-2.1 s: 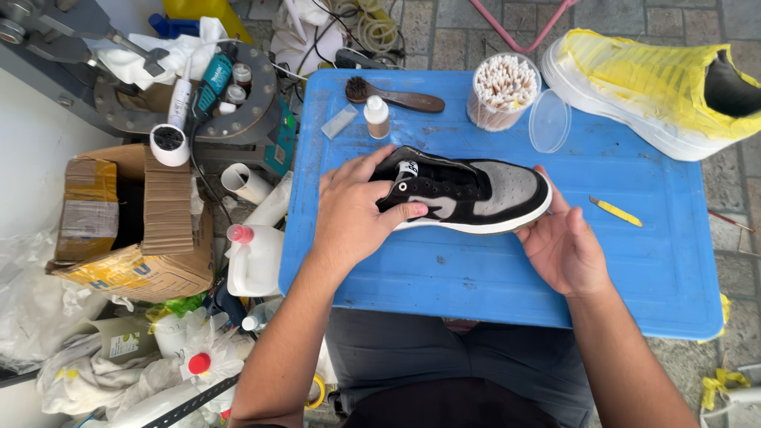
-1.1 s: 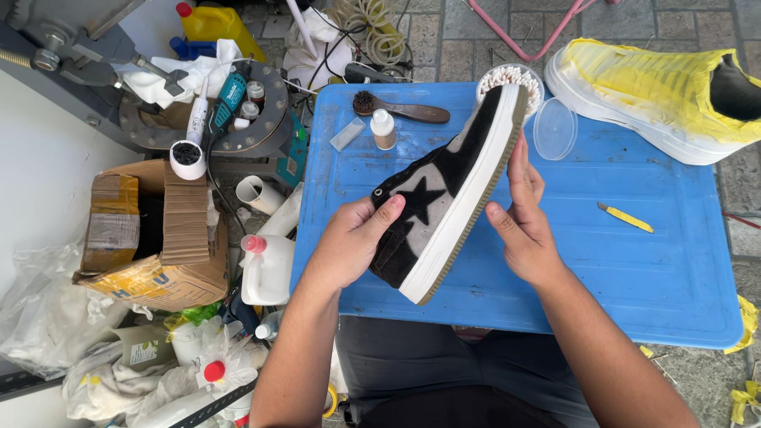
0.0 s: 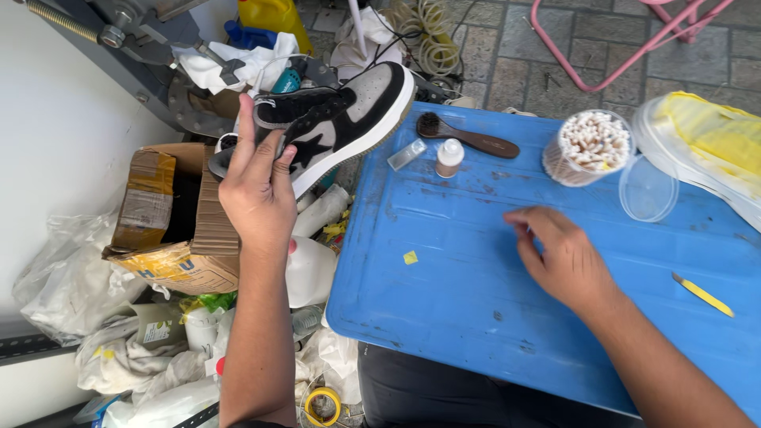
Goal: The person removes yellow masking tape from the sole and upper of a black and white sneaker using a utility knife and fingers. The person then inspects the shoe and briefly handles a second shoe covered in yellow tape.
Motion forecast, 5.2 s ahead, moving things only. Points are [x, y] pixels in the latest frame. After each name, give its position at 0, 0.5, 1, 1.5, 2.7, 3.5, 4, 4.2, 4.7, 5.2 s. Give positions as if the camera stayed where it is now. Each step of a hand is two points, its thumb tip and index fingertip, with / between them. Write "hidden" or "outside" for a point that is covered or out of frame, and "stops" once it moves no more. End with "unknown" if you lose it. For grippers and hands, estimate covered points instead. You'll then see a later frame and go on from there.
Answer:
black and grey sneaker: [327, 128] [347, 100] [418, 102] [453, 114] [442, 126] stops
shoe covered in yellow tape: [708, 149] [708, 149] [708, 149] [708, 149] [719, 177] [646, 310] [658, 270] [661, 242] outside [525, 320]
wooden-handled brush: [467, 137] [450, 136] [431, 180] [420, 206] [439, 212] [447, 189] [442, 183] stops
small white-capped bottle: [448, 158] [448, 158] [449, 191] [437, 212] [425, 233] [427, 203] [430, 197] stops
small translucent rectangular block: [407, 155] [407, 155] [412, 199] [403, 232] hidden hidden [397, 213] stops
left hand: [289, 147]/[280, 129] [310, 116]/[310, 94] [388, 111]/[397, 90] [423, 132]/[441, 115] [420, 247]/[419, 202] [437, 226]/[427, 190] [433, 291]/[428, 280] [479, 319]/[482, 312] [525, 302]/[540, 295] [492, 261]/[523, 286]
right hand: [518, 234]/[509, 215] [480, 156]/[457, 136] [460, 195]/[436, 176] [424, 242]/[427, 202] outside outside outside/[712, 315] [728, 355]/[687, 313] outside [655, 365]/[646, 359]

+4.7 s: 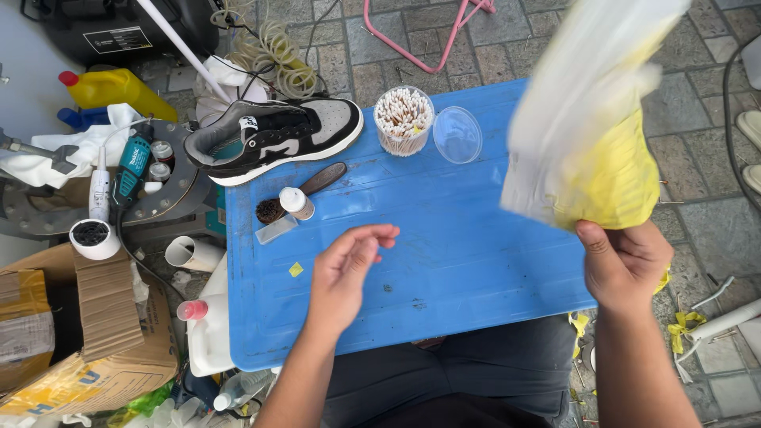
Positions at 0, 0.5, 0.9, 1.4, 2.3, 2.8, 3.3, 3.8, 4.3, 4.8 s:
shoe covered in yellow tape: [589, 119] [435, 266] [416, 250] [414, 231] [445, 231] [435, 213] [451, 209] [456, 208] [443, 220] [444, 221]
left hand: [372, 240]/[389, 231] [353, 223]/[396, 235] [356, 256]/[370, 239] [364, 250]/[373, 233] [306, 222]/[317, 204] [342, 261]/[339, 252] [388, 263]/[380, 252] [432, 251]/[433, 239] [427, 260]/[436, 246] [419, 264]/[413, 259]
right hand: [578, 223]/[590, 201] [509, 249]/[496, 246] [455, 211]/[443, 212] [445, 205]/[421, 199] [472, 236]/[472, 205] [463, 177]/[463, 171] [482, 165]/[478, 162] [493, 162]/[486, 168] [475, 176]/[470, 183] [474, 179]/[468, 180]

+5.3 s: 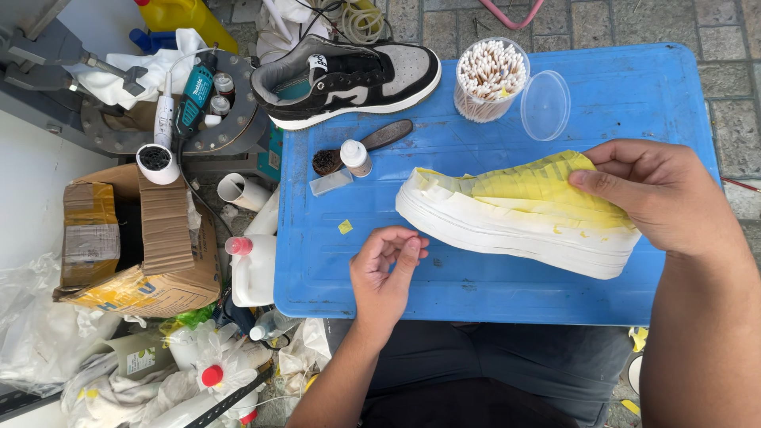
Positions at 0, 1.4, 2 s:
shoe covered in yellow tape: [523, 214] [483, 265] [499, 240]
left hand: [417, 242]/[415, 236] [422, 238]/[463, 206] [449, 245]/[446, 233]
right hand: [582, 177]/[573, 170] [542, 283]/[526, 261] [577, 199]/[562, 176]

